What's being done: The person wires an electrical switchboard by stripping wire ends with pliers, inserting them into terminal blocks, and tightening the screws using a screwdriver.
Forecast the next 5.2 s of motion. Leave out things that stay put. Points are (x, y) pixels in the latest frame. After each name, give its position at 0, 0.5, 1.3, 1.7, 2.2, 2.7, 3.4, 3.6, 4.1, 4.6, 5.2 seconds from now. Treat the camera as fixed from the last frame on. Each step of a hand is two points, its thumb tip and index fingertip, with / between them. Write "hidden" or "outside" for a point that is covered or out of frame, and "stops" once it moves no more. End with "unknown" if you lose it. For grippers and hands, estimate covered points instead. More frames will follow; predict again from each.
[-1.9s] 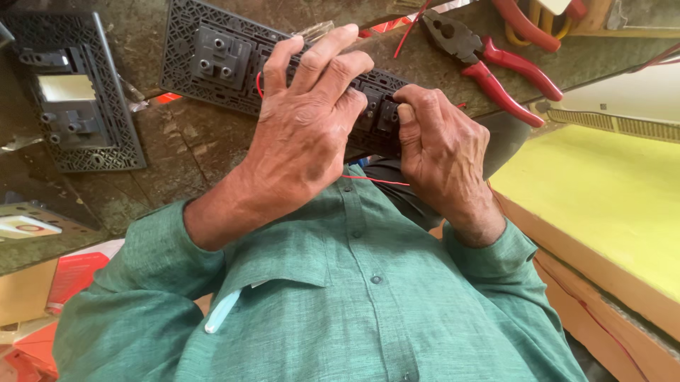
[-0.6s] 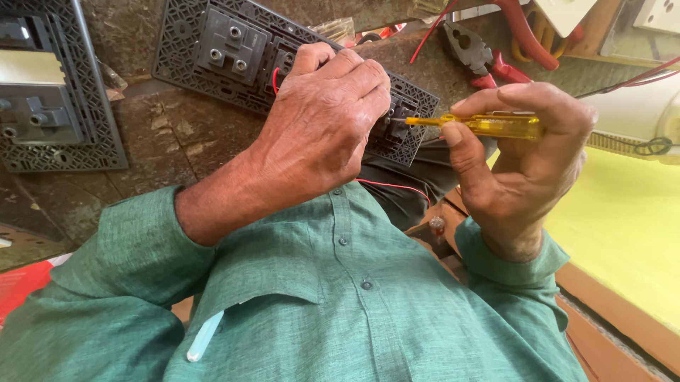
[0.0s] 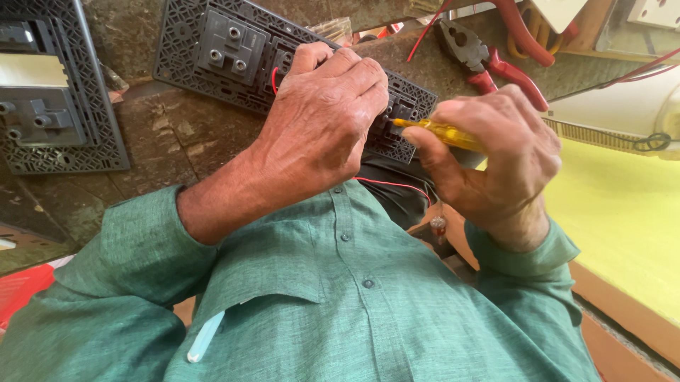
long dark grey switchboard panel: (295, 81) (292, 50) (302, 76) (300, 85) (304, 85) (313, 92) (316, 96) (317, 94) (307, 62) (334, 78) (344, 49)
yellow screwdriver: (442, 132) (422, 102) (414, 118) (422, 119) (432, 119) hidden hidden hidden hidden hidden (440, 6)
long red wire: (395, 185) (401, 183) (421, 226) (419, 229) (423, 229) (418, 225) (418, 227) (421, 224) (418, 203) (423, 187) (447, 172)
left hand: (366, 113)/(379, 98) (371, 92)/(380, 83) (376, 111)/(384, 100) (374, 115)/(379, 109) (371, 120)/(377, 113) (371, 122)/(375, 113) (372, 125)/(380, 110) (372, 119)/(380, 105) (369, 103)/(374, 94) (378, 121)/(391, 86) (349, 125)/(383, 94)
right hand: (411, 123)/(462, 97) (430, 125)/(433, 80) (398, 124)/(426, 56) (390, 127)/(410, 45) (427, 150)/(462, 80) (422, 142)/(421, 126) (431, 118)/(442, 100) (407, 108)/(411, 87) (427, 117)/(468, 102) (490, 55)/(493, 48) (445, 43)/(448, 25)

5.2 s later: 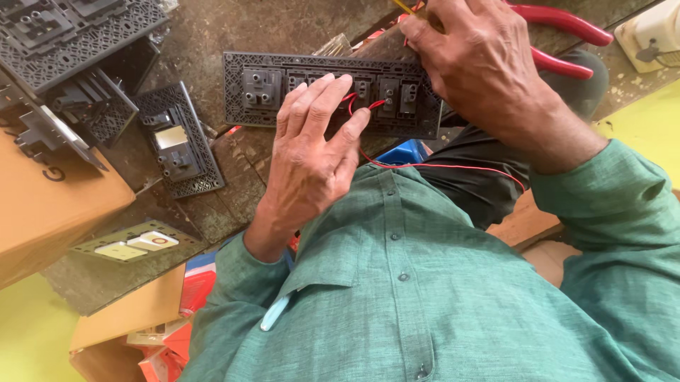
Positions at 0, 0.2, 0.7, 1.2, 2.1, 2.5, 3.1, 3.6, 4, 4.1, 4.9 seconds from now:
yellow screwdriver: (409, 11) (414, 18) (427, 16) stops
red-handled pliers: (537, 32) (537, 32) (537, 32) (537, 32) (537, 32) (537, 32) (549, 36) (509, 95) (392, 166) (385, 165) (376, 162)
long red wire: (446, 167) (446, 167) (446, 167) (404, 151) (438, 86) (458, 152) (413, 179) (393, 187) (350, 181) (347, 182) (360, 193)
left hand: (351, 143)/(365, 111) (352, 140)/(369, 106) (439, 324)/(460, 320) (378, 341)/(424, 338) (418, 101)/(415, 89) (397, 143)/(395, 130) (349, 143)/(347, 127) (369, 146)/(370, 141) (351, 145)/(349, 137) (352, 146)/(350, 139) (367, 170)/(358, 176)
right hand: (420, 42)/(415, 26) (442, 52)/(443, 38) (384, 161)/(394, 142) (411, 158)/(404, 146) (445, 94)/(451, 80) (513, 61)/outside (583, 93)/(548, 58) (515, 147)/(491, 107) (433, 193)/(417, 179) (423, 189)/(414, 176) (402, 179)/(402, 161)

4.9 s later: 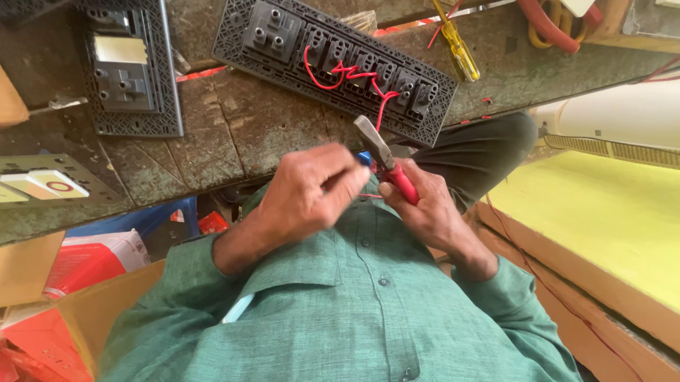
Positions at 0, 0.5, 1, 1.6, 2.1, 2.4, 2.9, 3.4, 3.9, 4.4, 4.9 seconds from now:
red-handled pliers: (389, 166) (460, 182) (469, 151) (461, 143) (455, 151) (448, 153) (459, 154) (471, 116) (494, 143) (449, 160) (450, 162)
long red wire: (370, 195) (385, 185) (410, 170) (426, 171) (425, 168) (422, 169) (428, 170) (425, 168) (460, 157) (455, 141) (441, 155)
short looped red wire: (382, 104) (385, 97) (427, 93) (441, 109) (425, 103) (421, 106) (425, 117) (396, 90) (418, 96) (406, 80) (406, 80)
left hand: (362, 172)/(350, 175) (353, 137)/(378, 116) (427, 105)/(431, 89) (439, 118)/(441, 109) (429, 126)/(435, 118) (421, 129)/(429, 121) (430, 130)/(429, 127) (405, 101)/(401, 118) (418, 137)/(431, 125) (447, 140)/(452, 130) (438, 146)/(436, 146)
right hand: (381, 188)/(383, 170) (454, 219)/(422, 188) (444, 190)/(427, 162) (420, 180)/(441, 140) (416, 175)/(457, 137) (416, 175)/(446, 143) (430, 174)/(452, 146) (453, 161)/(431, 162) (478, 185)/(457, 149) (426, 194)/(418, 172) (430, 178)/(459, 143)

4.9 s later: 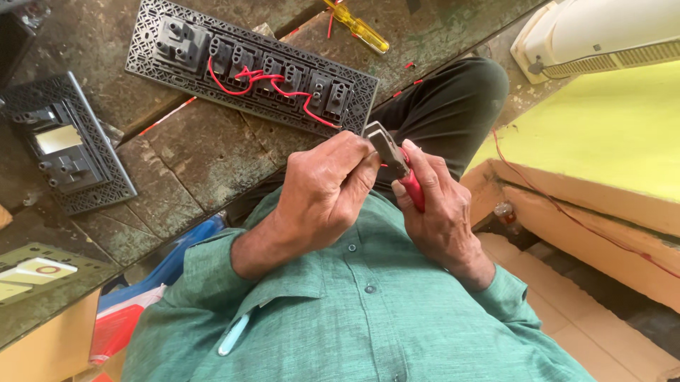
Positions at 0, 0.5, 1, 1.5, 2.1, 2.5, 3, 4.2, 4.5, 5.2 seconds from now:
red-handled pliers: (399, 167) (393, 167) (409, 185) (442, 24) (436, 28) stops
long red wire: (382, 166) (445, 176) (379, 201) (396, 163) (363, 153) (342, 146) (356, 157) (370, 166) (353, 164) (375, 168)
left hand: (377, 158)/(374, 158) (369, 162)/(366, 155) (368, 187)/(365, 195) (328, 153)/(334, 139) (333, 147)/(336, 136) (338, 148)/(339, 142) (336, 147)/(339, 143) (326, 150)/(339, 126) stops
right hand: (395, 181)/(409, 142) (392, 184)/(400, 155) (412, 215)/(396, 199) (434, 63)/(474, 6) (371, 119)/(358, 113) (362, 122)/(343, 125) (352, 139)/(336, 125) (381, 121)/(378, 123) (364, 130)/(360, 129) (379, 123)/(383, 134)

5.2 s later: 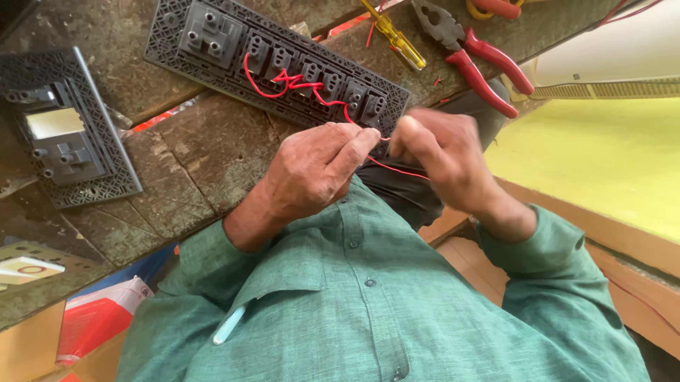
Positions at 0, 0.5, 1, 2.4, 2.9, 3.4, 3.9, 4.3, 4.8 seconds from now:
red-handled pliers: (463, 47) (463, 47) (461, 54) (456, 135) (459, 144) (439, 158) (423, 169) (421, 173) (455, 147)
long red wire: (398, 170) (375, 160) (414, 180) (411, 168) (407, 171) (354, 160) (328, 169) (327, 168) (410, 183)
left hand: (356, 150)/(375, 129) (353, 150)/(372, 126) (360, 149)/(380, 127) (363, 144)/(377, 123) (361, 151)/(379, 127) (360, 152)/(381, 131) (361, 152)/(382, 142) (365, 150)/(384, 146) (375, 152)/(387, 142)
right hand: (403, 126)/(403, 138) (383, 142)/(390, 134) (456, 90)/(497, 45) (489, 136)/(479, 99) (473, 159)/(490, 112) (484, 197)/(456, 136) (470, 200)/(447, 185) (478, 216)/(439, 171) (479, 179)/(458, 154)

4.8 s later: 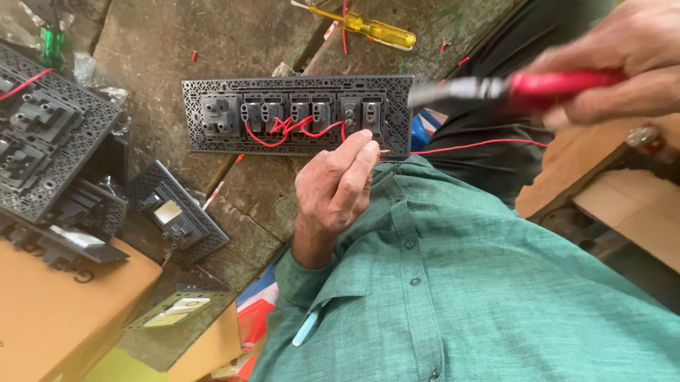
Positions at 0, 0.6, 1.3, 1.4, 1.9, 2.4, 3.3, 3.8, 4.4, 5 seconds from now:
long dark grey switchboard panel: (297, 116) (297, 116) (297, 116) (294, 103) (291, 102) (290, 100) (288, 97) (290, 101) (290, 99) (303, 99)
yellow screwdriver: (367, 28) (367, 28) (377, 32) (396, 25) (453, 97) (408, 116) (365, 125) (363, 121) (395, 117) (394, 130)
red-handled pliers: (505, 90) outside outside stops
short looped red wire: (343, 132) (339, 131) (370, 153) (370, 153) (370, 153) (370, 153) (370, 153) (370, 153) (370, 153) hidden
left hand: (376, 149)/(372, 143) (379, 155)/(371, 146) (382, 144)/(350, 120) (378, 141)/(346, 114) (372, 145)/(342, 125) (370, 146)/(340, 126) (367, 141)/(340, 123) (367, 141)/(338, 122) (371, 141)/(340, 117) (373, 149)/(352, 118)
right hand: (547, 121)/(514, 95) (461, 3)/outside (393, 42)/(402, 27) (409, 46)/(424, 24) (428, 124)/(462, 66) (368, 136)/(382, 106) (384, 161)/(363, 145) (383, 144)/(356, 128) (421, 152)/(370, 136) (422, 177)/(380, 158)

